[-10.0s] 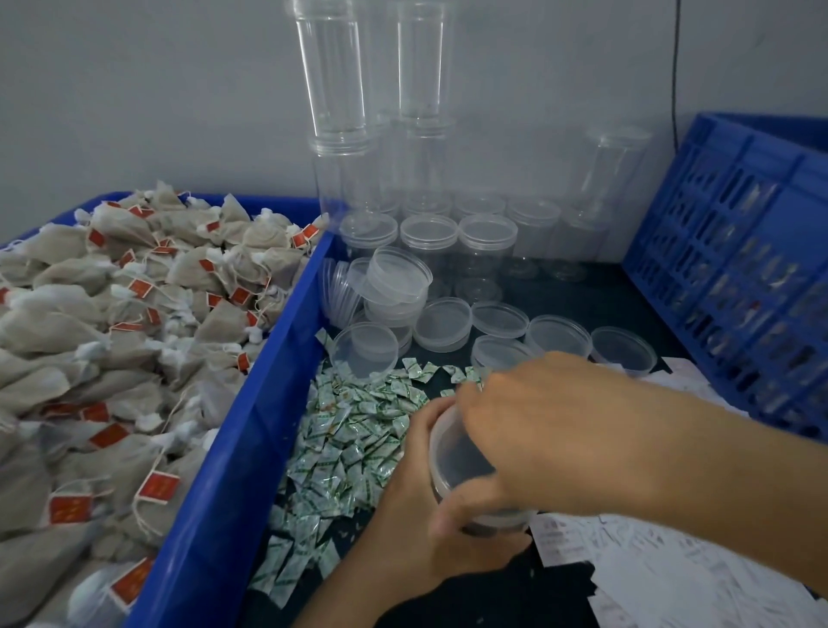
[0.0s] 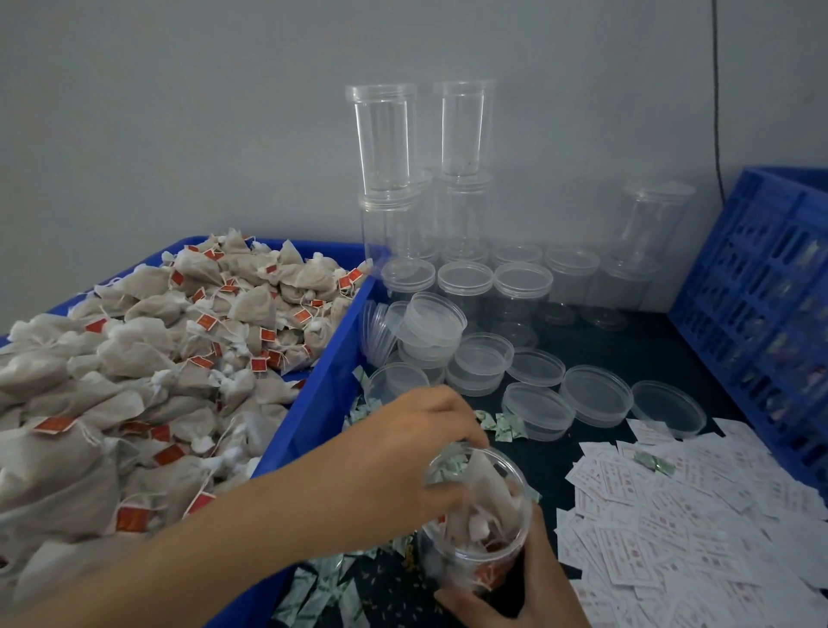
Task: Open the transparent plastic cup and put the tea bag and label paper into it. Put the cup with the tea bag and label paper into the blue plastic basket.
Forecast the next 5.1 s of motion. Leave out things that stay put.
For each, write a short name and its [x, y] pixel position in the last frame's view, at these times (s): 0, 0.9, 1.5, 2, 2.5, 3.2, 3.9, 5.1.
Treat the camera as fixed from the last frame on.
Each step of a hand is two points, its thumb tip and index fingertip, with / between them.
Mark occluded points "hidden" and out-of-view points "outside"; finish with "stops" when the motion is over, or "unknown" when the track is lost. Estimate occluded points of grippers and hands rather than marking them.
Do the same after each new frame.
transparent plastic cup: [475, 524] [468, 524] [471, 526] [469, 528] [467, 526] [468, 531] [634, 466] outside
white label paper with red print: hidden hidden hidden [575, 525] [537, 463] [484, 508] [617, 491] outside
tea bag with red tag: [486, 505] [473, 501] [478, 500] [478, 503] [478, 503] [469, 477] [622, 433] hidden
left hand: [486, 483]/[511, 433] [513, 571]/[474, 421] [513, 582]/[484, 424] [514, 586]/[484, 427] [512, 585]/[482, 430] [519, 597]/[480, 431] [699, 570]/[602, 299] outside
right hand: [412, 616]/[463, 475] [518, 473]/[514, 468] [552, 550]/[543, 495] [545, 527]/[562, 511] [546, 458]/[546, 445] [478, 496]/[494, 473] [652, 593]/[564, 341] outside

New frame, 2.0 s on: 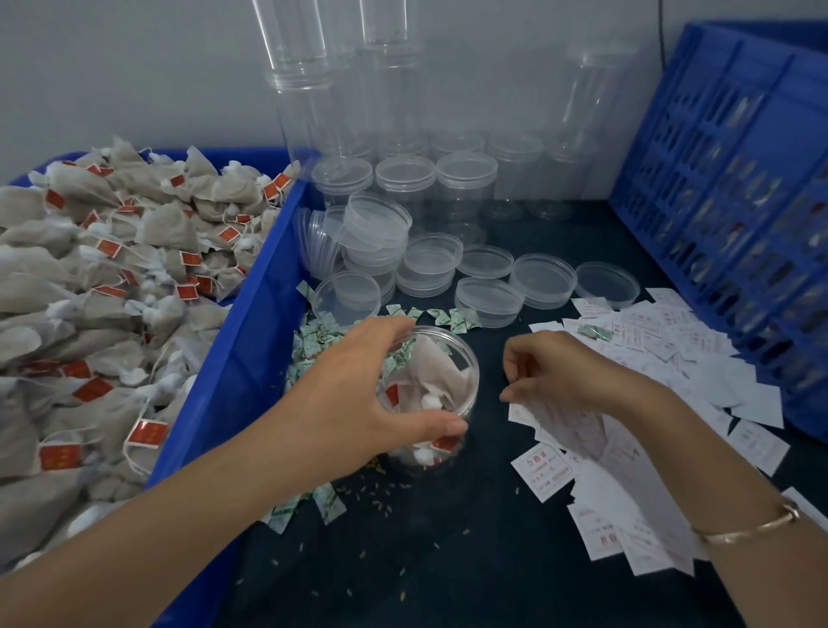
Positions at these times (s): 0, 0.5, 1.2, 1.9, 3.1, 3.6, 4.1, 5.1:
transparent plastic cup: [426, 396] [424, 395] [426, 399] [584, 268] outside outside outside hidden
transparent plastic cup: [590, 98] [590, 98] [590, 98] [590, 98] [590, 98] [590, 98] [590, 98] [558, 60]
round clear plastic lid: [602, 53] [602, 53] [602, 53] [602, 53] [602, 53] [602, 53] [602, 53] [565, 18]
white label paper with red print: [528, 392] [490, 344] [441, 379] [566, 310] outside hidden hidden hidden
tea bag with red tag: [433, 374] [434, 374] [422, 353] [571, 251] hidden hidden hidden hidden
left hand: [472, 434]/[435, 307] [471, 434]/[433, 311] [478, 443]/[431, 313] [644, 364]/[547, 110] outside outside [736, 95]/[739, 103] [514, 90]/[497, 70]
right hand: [501, 399]/[515, 383] [499, 338]/[498, 326] [433, 370]/[447, 346] [602, 382]/[508, 178] outside outside outside [531, 44]/outside

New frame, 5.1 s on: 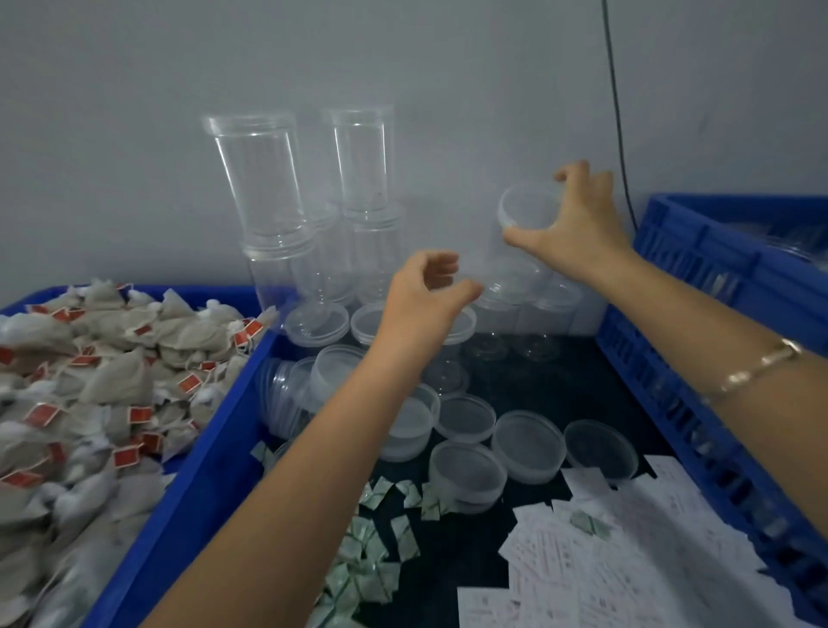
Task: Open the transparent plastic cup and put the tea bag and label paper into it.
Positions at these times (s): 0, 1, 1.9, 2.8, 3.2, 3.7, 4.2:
transparent plastic cup: [528, 240] outside outside outside outside outside outside
round clear plastic lid: [532, 207] outside outside outside outside outside outside
left hand: [480, 284]/[464, 259] outside/[409, 593] outside/[407, 591] outside/[404, 605] outside/[416, 601] outside/[427, 610] outside/[438, 605]
right hand: [500, 230]/[554, 180] outside outside/[359, 606] outside/[342, 563] outside outside/[361, 579] outside/[381, 553]

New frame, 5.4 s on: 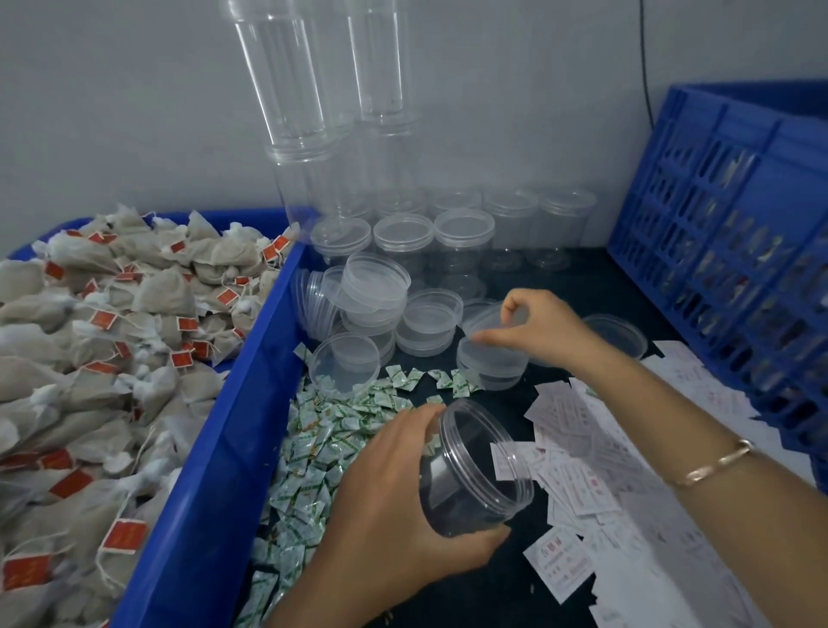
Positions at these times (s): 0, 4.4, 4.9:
transparent plastic cup: [468, 474] [417, 518] [416, 512]
left hand: [520, 553]/[483, 419] [435, 506]/[425, 448] unknown
right hand: [468, 335]/[507, 328] outside/[428, 449] unknown

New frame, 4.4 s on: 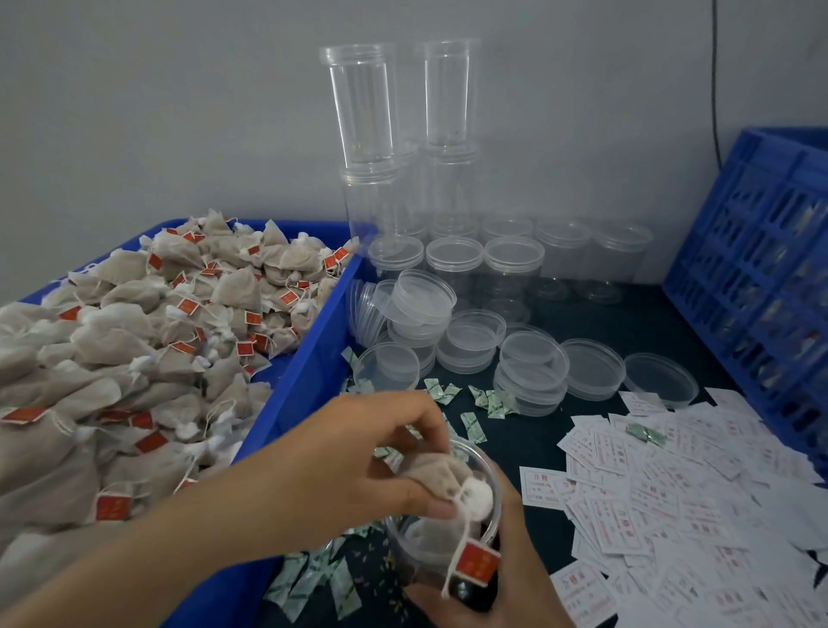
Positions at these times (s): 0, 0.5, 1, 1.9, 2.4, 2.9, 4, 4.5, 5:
tea bag with red tag: [446, 484] [443, 499] [441, 509] hidden hidden hidden hidden hidden hidden
tea bag with red tag: hidden hidden [241, 400] [443, 518] [442, 520] [444, 521] [436, 537] stops
tea bag with red tag: hidden hidden hidden hidden hidden [226, 405] [456, 501] stops

